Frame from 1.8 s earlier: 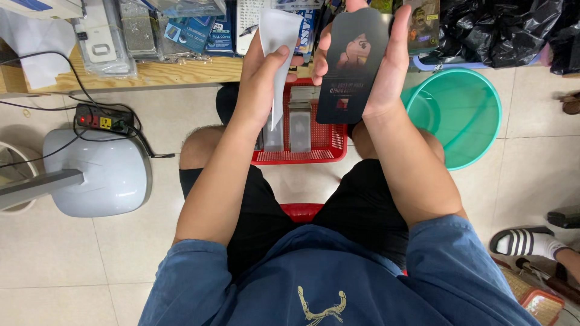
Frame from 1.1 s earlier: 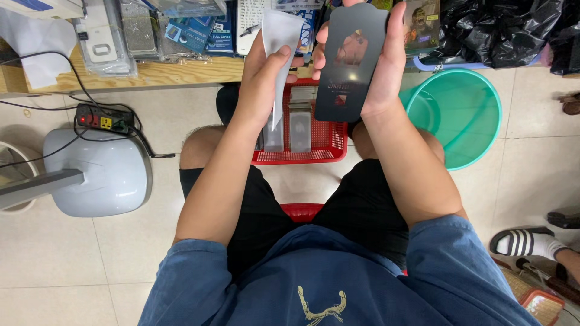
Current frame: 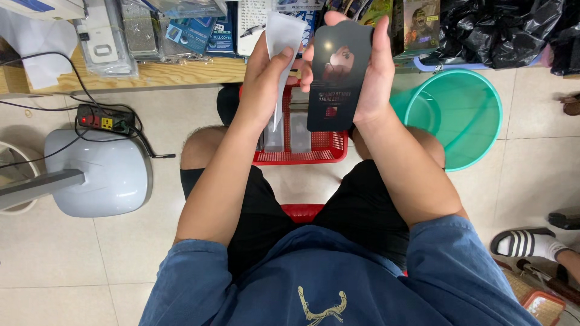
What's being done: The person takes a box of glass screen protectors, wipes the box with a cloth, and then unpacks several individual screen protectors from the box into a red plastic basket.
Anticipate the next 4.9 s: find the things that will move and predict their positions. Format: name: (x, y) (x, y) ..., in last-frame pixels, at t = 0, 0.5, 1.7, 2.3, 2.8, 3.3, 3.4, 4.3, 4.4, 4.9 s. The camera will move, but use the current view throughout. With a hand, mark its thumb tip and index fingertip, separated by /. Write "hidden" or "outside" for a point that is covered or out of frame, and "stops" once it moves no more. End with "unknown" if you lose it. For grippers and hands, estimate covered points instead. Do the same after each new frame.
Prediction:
black glass screen protector: (338, 77) (331, 84) (327, 85) (332, 78) (334, 74) (336, 77) (334, 75) (321, 63) (319, 62) (299, 59)
white protector sleeve: (284, 62) (284, 61) (285, 62) (286, 63) (289, 64) (288, 64) (288, 64) (297, 115) (294, 120) (280, 116)
left hand: (289, 50)/(295, 37) (292, 49)/(298, 42) (294, 48)/(299, 45) (295, 51)/(301, 43) (296, 50)/(306, 40) (297, 51)/(305, 47) (296, 50)/(306, 46) (310, 61)/(326, 42) (300, 57)/(324, 43) (274, 45)/(316, 38)
right hand: (384, 22)/(326, 18) (374, 32)/(317, 28) (369, 33)/(312, 32) (375, 23)/(322, 16) (375, 18)/(325, 5) (379, 22)/(325, 16) (380, 24)/(324, 14) (349, 29)/(342, 6) (350, 37)/(340, 3) (316, 77)/(302, 18)

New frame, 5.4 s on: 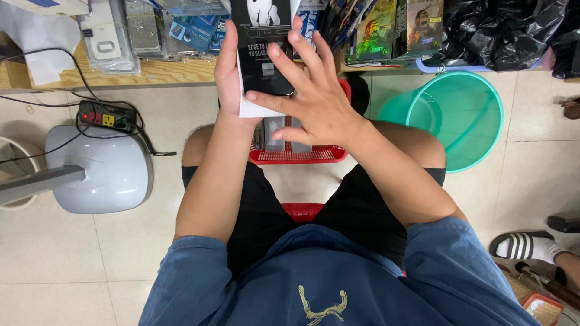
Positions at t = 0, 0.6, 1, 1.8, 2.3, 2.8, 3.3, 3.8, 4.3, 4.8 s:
black glass screen protector: (265, 38) (256, 31) (273, 42) (315, 71) (308, 60) (266, 41) (304, 48) (339, 50) (377, 35) (350, 31)
white protector sleeve: (256, 101) (256, 94) (267, 105) (281, 125) (280, 121) (262, 107) (279, 112) (303, 65) (305, 62) (314, 67)
left hand: (229, 26)/(285, 13) (221, 22)/(276, 13) (239, 28)/(292, 20) (298, 67)/(325, 46) (280, 53)/(322, 53) (231, 29)/(290, 24) (292, 50)/(309, 22) (304, 65)/(313, 51) (313, 65)/(298, 78) (316, 68)/(314, 75)
right hand: (277, 140)/(247, 97) (284, 131)/(257, 87) (308, 121)/(283, 65) (326, 86)/(331, 14) (334, 68)/outside (284, 130)/(258, 81) (325, 55)/(344, 1) (361, 15)/outside (433, 2)/outside (395, 3)/outside

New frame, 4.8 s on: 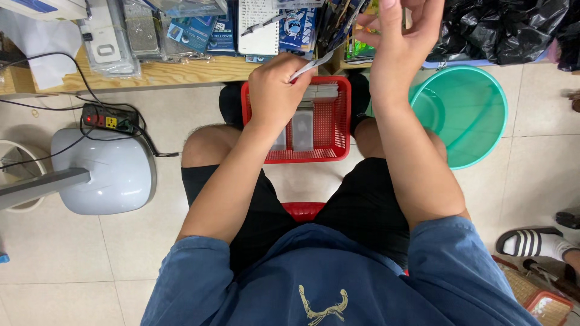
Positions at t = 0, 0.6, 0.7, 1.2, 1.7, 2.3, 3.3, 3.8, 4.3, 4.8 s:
black glass screen protector: (343, 29) (321, 40) (308, 49) hidden hidden hidden hidden hidden hidden hidden
white protector sleeve: (310, 66) (304, 86) (301, 83) (293, 81) (288, 71) (297, 90) (304, 130) stops
left hand: (311, 67)/(309, 74) (317, 69)/(315, 71) (314, 64)/(310, 68) (306, 54)/(297, 64) (280, 34)/(281, 34) unknown
right hand: outside (353, 26)/outside (337, 37)/(319, 7) (310, 55)/(297, 33) (304, 54)/(301, 57) (307, 79)/(308, 86) (297, 129)/(304, 112) (282, 128)/(281, 117) (276, 125)/(277, 118) (276, 128)/(278, 120)

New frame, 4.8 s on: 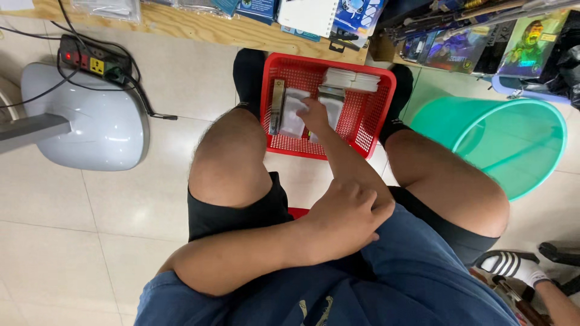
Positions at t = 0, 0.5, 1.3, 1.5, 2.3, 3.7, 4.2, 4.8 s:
white protector sleeve: (295, 112) (294, 112) (380, 111) (396, 106) (411, 104) (429, 136) (425, 123) (424, 178)
black glass screen protector: hidden hidden hidden hidden hidden (484, 87) (480, 61) (482, 84)
left hand: (372, 234)/(385, 204) (373, 225)/(379, 199) (374, 136)/(365, 104) (389, 130)/(385, 108) (394, 135)/(397, 114) (384, 175)/(395, 141) (387, 165)/(397, 129) (419, 156)/(461, 136)
right hand: (296, 110)/(300, 100) (301, 103)/(299, 99) (428, 67)/(419, 66) (447, 64)/(443, 58) (440, 76)/(452, 70) (523, 48)/(510, 54) (500, 62)/(493, 65) (530, 64)/(532, 74)

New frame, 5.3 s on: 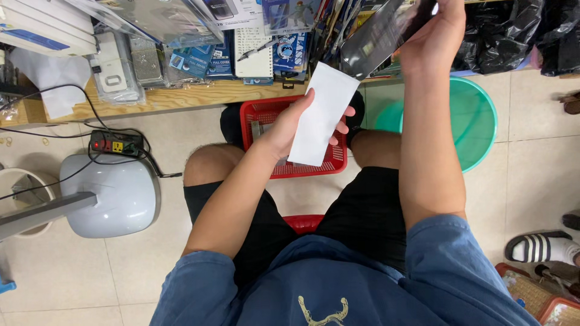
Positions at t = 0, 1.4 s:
white protector sleeve: (322, 114) (260, 84)
black glass screen protector: (382, 34) (288, 86)
left hand: (314, 91)/(348, 99) (259, 64)/(305, 60)
right hand: outside/(426, 4) (311, 84)/(299, 30)

